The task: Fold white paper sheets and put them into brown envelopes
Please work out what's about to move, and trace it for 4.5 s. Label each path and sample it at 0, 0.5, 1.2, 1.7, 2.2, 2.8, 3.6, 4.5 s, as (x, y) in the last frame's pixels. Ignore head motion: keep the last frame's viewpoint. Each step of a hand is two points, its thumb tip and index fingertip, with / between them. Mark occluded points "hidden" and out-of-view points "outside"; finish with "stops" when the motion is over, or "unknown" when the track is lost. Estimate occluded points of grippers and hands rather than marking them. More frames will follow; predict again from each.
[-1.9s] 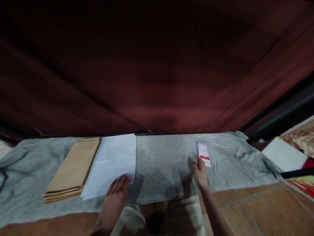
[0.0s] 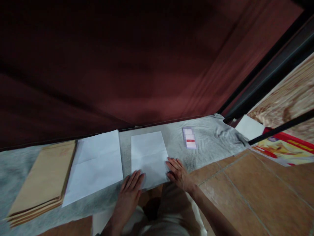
white paper sheet: (150, 157) (152, 166) (150, 156) (149, 150) stops
left hand: (138, 188)/(145, 176) (129, 194)/(144, 180) (135, 169)/(136, 169) (134, 162)/(132, 159) (135, 160)/(131, 154) (134, 160)/(133, 156) (148, 156)/(146, 146) (145, 157)/(138, 148)
right hand: (169, 175)/(166, 163) (174, 180)/(165, 174) (167, 161)/(165, 160) (166, 153)/(166, 149) (165, 153)/(165, 144) (165, 153)/(164, 148) (151, 154)/(152, 146) (157, 152)/(158, 142)

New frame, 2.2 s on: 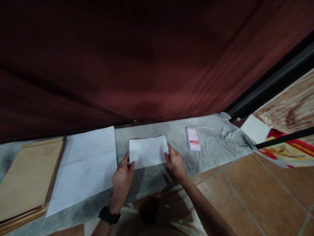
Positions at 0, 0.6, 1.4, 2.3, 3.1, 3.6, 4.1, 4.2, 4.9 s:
white paper sheet: (149, 152) (149, 152) (149, 152) (149, 152) (148, 152) (150, 153) (153, 157) (154, 157) (151, 157)
left hand: (132, 162)/(128, 155) (132, 162)/(131, 157) (147, 158)/(145, 147) (144, 159)/(137, 149) (142, 164)/(135, 153) (140, 168)/(136, 156) (134, 165)/(130, 155) (139, 166)/(135, 155) (155, 172)/(157, 160)
right hand: (167, 155)/(167, 145) (167, 155)/(166, 149) (151, 156)/(152, 146) (158, 154)/(159, 143) (157, 144)/(158, 136) (156, 142)/(154, 137) unknown

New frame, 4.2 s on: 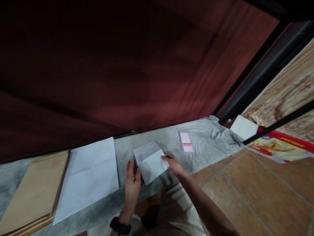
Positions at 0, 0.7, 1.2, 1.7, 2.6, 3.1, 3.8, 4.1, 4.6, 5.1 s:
white paper sheet: (151, 161) (148, 161) (148, 164) (149, 165) (150, 165) (151, 165) (148, 168) stops
left hand: (137, 170)/(133, 161) (153, 176)/(154, 164) (147, 180)/(143, 168) (146, 185)/(145, 171) (143, 179)/(141, 167) (140, 155)/(139, 153) unknown
right hand: (162, 156)/(162, 159) (152, 170)/(149, 162) (157, 172)/(155, 161) (161, 171)/(159, 160) (159, 183)/(158, 169) (147, 195)/(145, 179) (140, 188)/(140, 175) (143, 188)/(139, 175) (153, 181)/(154, 167) (154, 176)/(153, 163)

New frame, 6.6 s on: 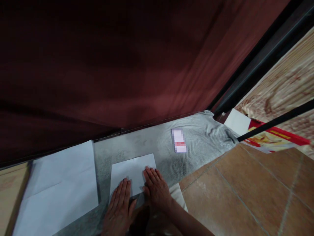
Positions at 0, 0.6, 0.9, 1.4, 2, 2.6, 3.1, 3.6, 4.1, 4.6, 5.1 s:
white paper sheet: (133, 176) (134, 176) (134, 177) (134, 177) (134, 177) (134, 178) (134, 177) (133, 177) (134, 177) (128, 178) (131, 173)
left hand: (135, 200)/(131, 184) (139, 201)/(136, 183) (139, 201)/(136, 183) (141, 204)/(138, 183) (141, 203)/(139, 183) (134, 201)/(126, 184) (134, 200)/(133, 183) (137, 200)/(133, 184) (140, 197)/(138, 181) (134, 185)/(136, 173) (124, 184)/(120, 180)
right hand: (145, 188)/(144, 173) (147, 185)/(145, 171) (139, 194)/(136, 180) (139, 195)/(136, 181) (147, 191)/(144, 177) (146, 190)/(145, 176) (137, 200)/(136, 183) (155, 180)/(155, 169) (154, 175)/(154, 176) (152, 172)/(148, 172) (149, 174)/(149, 171)

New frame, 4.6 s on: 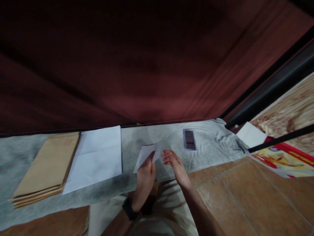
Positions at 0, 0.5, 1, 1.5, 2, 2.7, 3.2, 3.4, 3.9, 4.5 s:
white paper sheet: (148, 156) (150, 153) (150, 159) (151, 158) (152, 158) (152, 158) (151, 158) (152, 159) (157, 145) (148, 164)
left hand: (152, 162)/(154, 154) (144, 160)/(142, 156) unknown
right hand: (169, 153)/(164, 154) (164, 158)/(163, 156) (165, 157)/(168, 149) (151, 162)/(152, 153) (163, 161)/(165, 151) (157, 157)/(159, 148) (167, 158)/(169, 153) (166, 158)/(167, 157) (169, 147)/(167, 145) (153, 186)/(148, 182)

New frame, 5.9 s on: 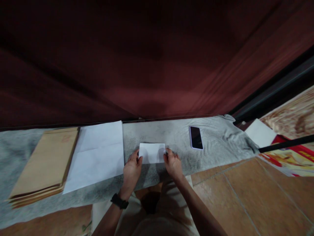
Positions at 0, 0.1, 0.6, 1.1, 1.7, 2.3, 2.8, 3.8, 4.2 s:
left hand: (141, 157)/(139, 150) (140, 157)/(140, 150) (140, 157)/(140, 150) (153, 158)/(152, 148) (148, 161)/(143, 150) stops
right hand: (166, 155)/(165, 150) (166, 155)/(165, 151) (156, 157)/(155, 149) (155, 159)/(153, 149) (163, 158)/(164, 148) (150, 164)/(150, 154) (161, 160)/(162, 150) (163, 159)/(164, 149) (164, 159)/(165, 149)

